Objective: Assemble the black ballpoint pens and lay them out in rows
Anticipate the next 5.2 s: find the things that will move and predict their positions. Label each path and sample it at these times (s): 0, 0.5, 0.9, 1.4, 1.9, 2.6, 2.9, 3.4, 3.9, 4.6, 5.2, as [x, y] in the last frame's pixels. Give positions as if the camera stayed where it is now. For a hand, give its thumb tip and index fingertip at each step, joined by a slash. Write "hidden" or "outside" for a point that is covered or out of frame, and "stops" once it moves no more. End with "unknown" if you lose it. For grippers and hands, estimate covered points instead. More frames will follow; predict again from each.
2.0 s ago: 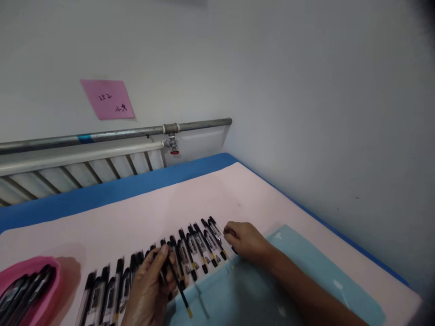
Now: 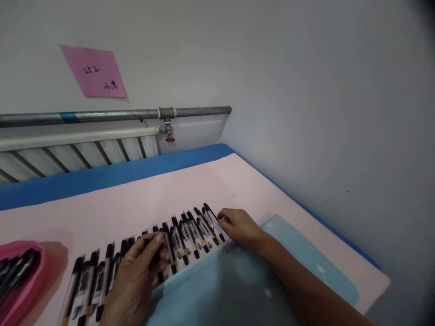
thin black ink refill: [168, 259] [183, 255] [195, 252] [219, 223] [216, 220] hidden hidden hidden hidden hidden hidden
clear pen cap with black clip: hidden hidden hidden [171, 263] [177, 260] [197, 234] [219, 205] [220, 213] [218, 218] stops
left hand: [164, 236]/[161, 234] [176, 239]/[174, 238] [192, 245]/[190, 251] [178, 245]/[178, 239] [182, 240]/[184, 236] [182, 239]/[184, 227] [174, 237]/[181, 230] [176, 237]/[181, 231] [154, 232]/[160, 227] outside unknown
right hand: [223, 220]/[217, 220] [220, 216]/[214, 219] [197, 258]/[190, 257] [230, 223]/[226, 225] [222, 220]/[219, 225] [202, 236]/[199, 229] [221, 207]/[218, 205] [222, 214]/[220, 214] [222, 212]/[218, 211] [218, 215]/[216, 211] [217, 214]/[215, 213]

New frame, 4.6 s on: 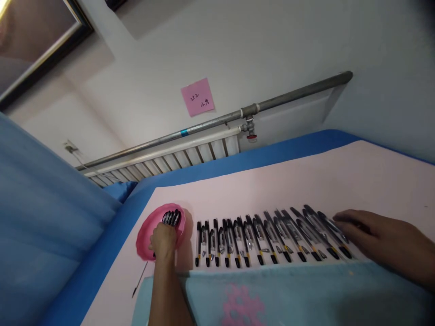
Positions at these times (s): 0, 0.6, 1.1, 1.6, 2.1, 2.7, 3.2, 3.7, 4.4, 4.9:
black ballpoint pen: hidden hidden [244, 215] [292, 250] [301, 258] [301, 262] [298, 261] [295, 253] [296, 252] [305, 248]
clear pen cap with black clip: hidden hidden [234, 201] [262, 221] [224, 224] [243, 231] [238, 230] [236, 229] [235, 228] [225, 226]
right hand: [335, 225]/[330, 220] [335, 223]/[329, 222] [324, 229]/[312, 229] [301, 266]/[294, 264] [303, 266]/[301, 272] [301, 271]/[301, 269] [300, 258]/[295, 268] [303, 265]/[299, 261] [302, 261]/[300, 260] [315, 252]/[311, 252]

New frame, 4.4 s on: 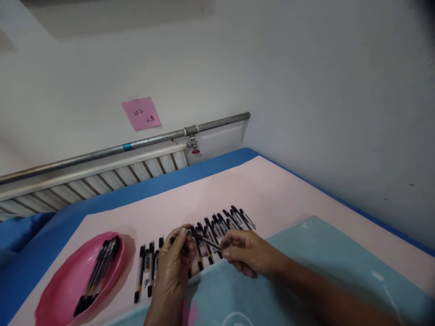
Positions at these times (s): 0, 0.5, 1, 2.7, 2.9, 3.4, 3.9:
black ballpoint pen: [217, 246] [224, 240] [238, 217] [252, 221] stops
thin black ink refill: hidden [193, 235] [170, 227] hidden [193, 237] [225, 249] [253, 212]
clear pen cap with black clip: [173, 240] [164, 241] [135, 245] hidden [157, 242] [195, 248] [199, 251]
left hand: [187, 229]/[187, 226] [181, 230]/[177, 225] [159, 227]/[158, 227] unknown
right hand: [223, 252]/[223, 252] [231, 242]/[229, 243] [243, 224]/[238, 226] [256, 218]/[252, 219] [256, 219]/[252, 220] [239, 249]/[229, 251] [258, 215]/[253, 215]

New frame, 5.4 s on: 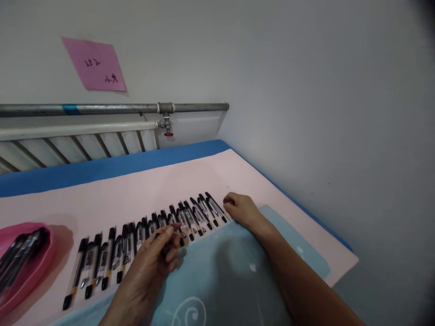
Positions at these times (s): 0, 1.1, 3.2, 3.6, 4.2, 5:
clear pen cap with black clip: [165, 246] [182, 244] [218, 202] stops
black ballpoint pen: hidden hidden [5, 269] [72, 259] [173, 244] [180, 246]
clear pen cap with black clip: hidden hidden hidden hidden [153, 224] [137, 234]
left hand: [175, 226]/[181, 225] [184, 230]/[189, 220] [35, 249]/[21, 251] unknown
right hand: [229, 203]/[224, 204] [181, 256]/[181, 254] [218, 197]/[217, 197] [216, 194]/[213, 195] [182, 255]/[181, 258] [183, 252]/[182, 253]

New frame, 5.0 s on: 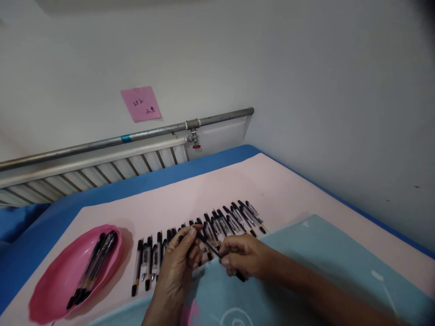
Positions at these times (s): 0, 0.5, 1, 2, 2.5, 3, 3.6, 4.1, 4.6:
black ballpoint pen: [220, 254] [220, 249] [220, 247] [234, 231] [262, 207] [259, 215] stops
thin black ink refill: hidden hidden hidden [173, 227] [188, 235] [198, 241] [199, 242] [230, 254] [256, 202]
clear pen cap with black clip: [181, 239] [177, 238] [177, 238] [149, 242] [163, 240] [167, 241] [174, 242] [196, 244] [178, 240]
left hand: [195, 228]/[199, 226] [191, 227]/[194, 223] [192, 228]/[195, 224] [157, 225]/[158, 225] [172, 226]/[173, 228] [177, 227]/[176, 229] [184, 230]/[183, 231] [210, 236]/[207, 238] [194, 235]/[190, 228]
right hand: [223, 261]/[222, 262] [224, 256]/[222, 255] [223, 252]/[222, 256] [239, 228]/[236, 232] [266, 207]/[262, 209] [267, 214]/[261, 214] [267, 215]/[261, 216] [245, 255]/[234, 253] [265, 211]/[257, 210]

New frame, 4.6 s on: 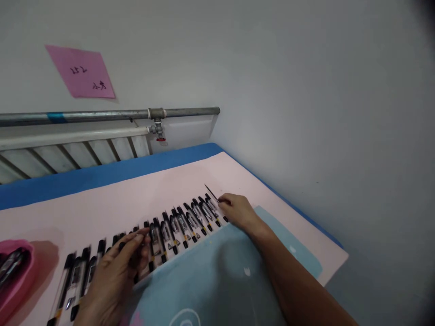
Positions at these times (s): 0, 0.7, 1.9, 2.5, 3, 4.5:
clear pen cap with black clip: [125, 246] hidden hidden [161, 246] [199, 210] [219, 200]
left hand: [146, 238]/[143, 229] [155, 240]/[152, 233] [174, 245]/[170, 239] [165, 237]/[169, 230] [156, 236]/[164, 223] [6, 276]/outside
right hand: [221, 205]/[215, 204] [226, 199]/[222, 203] [225, 201]/[220, 201] [197, 226]/[191, 225] [195, 215]/[192, 208] [217, 196]/[215, 194]

